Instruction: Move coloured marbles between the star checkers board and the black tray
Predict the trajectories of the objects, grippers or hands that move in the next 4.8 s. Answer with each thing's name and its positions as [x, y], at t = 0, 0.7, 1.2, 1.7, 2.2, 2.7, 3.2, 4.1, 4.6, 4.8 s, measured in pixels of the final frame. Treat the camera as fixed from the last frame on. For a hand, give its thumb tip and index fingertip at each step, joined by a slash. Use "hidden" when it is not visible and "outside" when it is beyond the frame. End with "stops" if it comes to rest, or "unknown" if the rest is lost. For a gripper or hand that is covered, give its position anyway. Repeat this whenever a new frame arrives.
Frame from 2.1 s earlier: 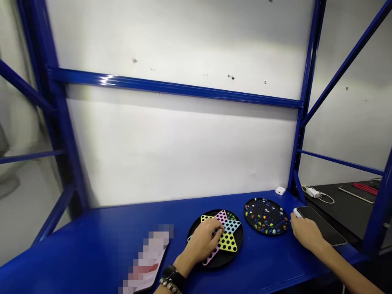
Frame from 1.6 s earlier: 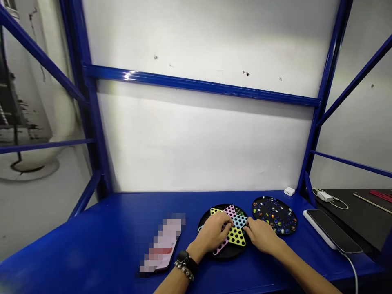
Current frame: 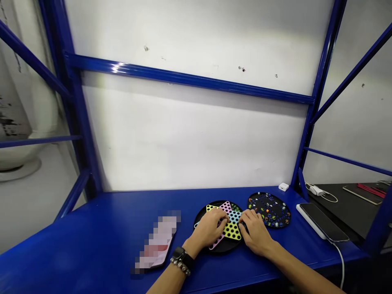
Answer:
handful of blue marbles: hidden hidden [279, 207] [271, 213] [280, 205] [268, 211] [264, 213] [265, 207] [262, 207] [260, 208]
right hand: [242, 223]/[240, 226] [278, 221]/[278, 225] [276, 205]/[277, 209] [271, 216]/[270, 216] [277, 194]/[277, 201] [269, 212]/[268, 216] [266, 217]/[264, 218] [262, 204]/[264, 210] [260, 216]/[257, 219] [256, 217]/[254, 219]

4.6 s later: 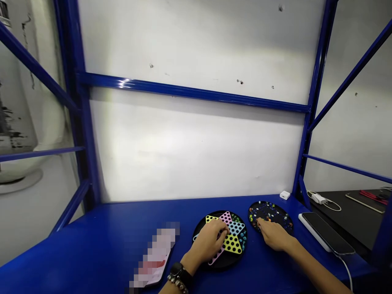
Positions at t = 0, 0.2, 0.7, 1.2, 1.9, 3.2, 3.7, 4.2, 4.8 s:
handful of blue marbles: [263, 217] [262, 218] [258, 218] [273, 217] [275, 206] hidden hidden [267, 208] [282, 202]
right hand: [262, 226]/[259, 230] [258, 228]/[256, 230] [258, 216]/[259, 223] [269, 214]/[275, 225] [272, 204]/[273, 211] [268, 208]/[268, 207] [266, 208]/[268, 209] [266, 210]/[269, 210] [280, 191]/[279, 198]

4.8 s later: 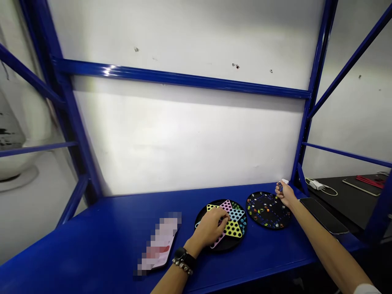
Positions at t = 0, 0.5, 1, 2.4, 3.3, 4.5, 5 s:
handful of blue marbles: [280, 189] [271, 192] hidden [217, 238] hidden [223, 241] [223, 241]
handful of white-swirled marbles: hidden hidden hidden hidden hidden [263, 201] [285, 188]
left hand: [226, 217]/[228, 222] [226, 217]/[228, 222] [226, 217]/[228, 222] [219, 207]/[221, 211] [216, 204]/[217, 211] [224, 220]/[223, 210] [224, 220]/[223, 210]
right hand: [278, 179]/[277, 185] [271, 190]/[271, 193] [265, 191]/[266, 193] [211, 244]/[213, 238] [216, 282]/[214, 235] [264, 205]/[261, 206] [284, 187]/[283, 191]

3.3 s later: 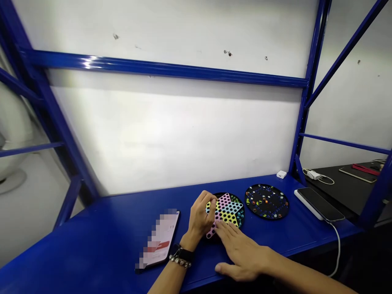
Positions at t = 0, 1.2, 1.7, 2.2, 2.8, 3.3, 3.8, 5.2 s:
handful of white-swirled marbles: hidden [262, 194] [283, 179] hidden hidden [271, 203] hidden hidden
left hand: [214, 199]/[216, 206] [224, 213]/[222, 204] stops
right hand: [217, 273]/[213, 229] [262, 197]/[260, 198] [282, 179]/[281, 183] [273, 193]/[275, 194] [274, 180]/[278, 190] [269, 202]/[274, 211] [271, 210]/[274, 216] unknown

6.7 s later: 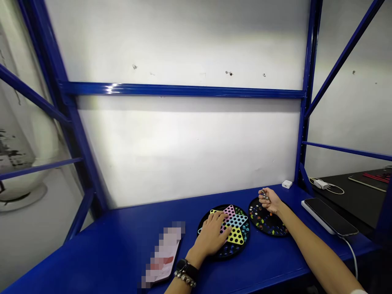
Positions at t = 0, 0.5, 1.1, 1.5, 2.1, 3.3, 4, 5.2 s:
handful of white-swirled marbles: [265, 196] [223, 198] hidden hidden hidden hidden hidden hidden
left hand: [229, 227]/[229, 218] [216, 210]/[215, 204] [220, 212]/[222, 211] [221, 213]/[223, 212] [223, 216]/[224, 212] [223, 215]/[225, 214] [223, 215]/[224, 215] [196, 205]/[199, 206]
right hand: [262, 190]/[261, 193] [222, 198]/[223, 202] [216, 211]/[216, 209] [217, 211]/[218, 209] [220, 205]/[220, 198] [247, 214]/[247, 212] [251, 216]/[248, 213] [200, 226]/[196, 227]

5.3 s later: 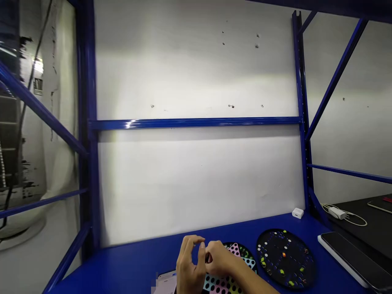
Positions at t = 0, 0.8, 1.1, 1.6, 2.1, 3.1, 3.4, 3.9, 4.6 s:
orange marbles: hidden [283, 254] [283, 254] [283, 254] [280, 272] [278, 258] [239, 236] [210, 255] hidden
left hand: [201, 243]/[204, 246] [208, 242]/[209, 246] [209, 243]/[209, 246] [211, 244]/[212, 248] [213, 245]/[215, 247] [211, 244]/[213, 246] [207, 243]/[209, 246] [206, 244]/[208, 246] [210, 244]/[212, 245]
right hand: [202, 271]/[200, 270] [302, 247]/[299, 247] [306, 257]/[300, 255] [305, 282]/[302, 280] [279, 281]/[276, 280] [279, 266]/[277, 268] [238, 243]/[237, 245] [208, 263]/[205, 263] [285, 257]/[286, 255]

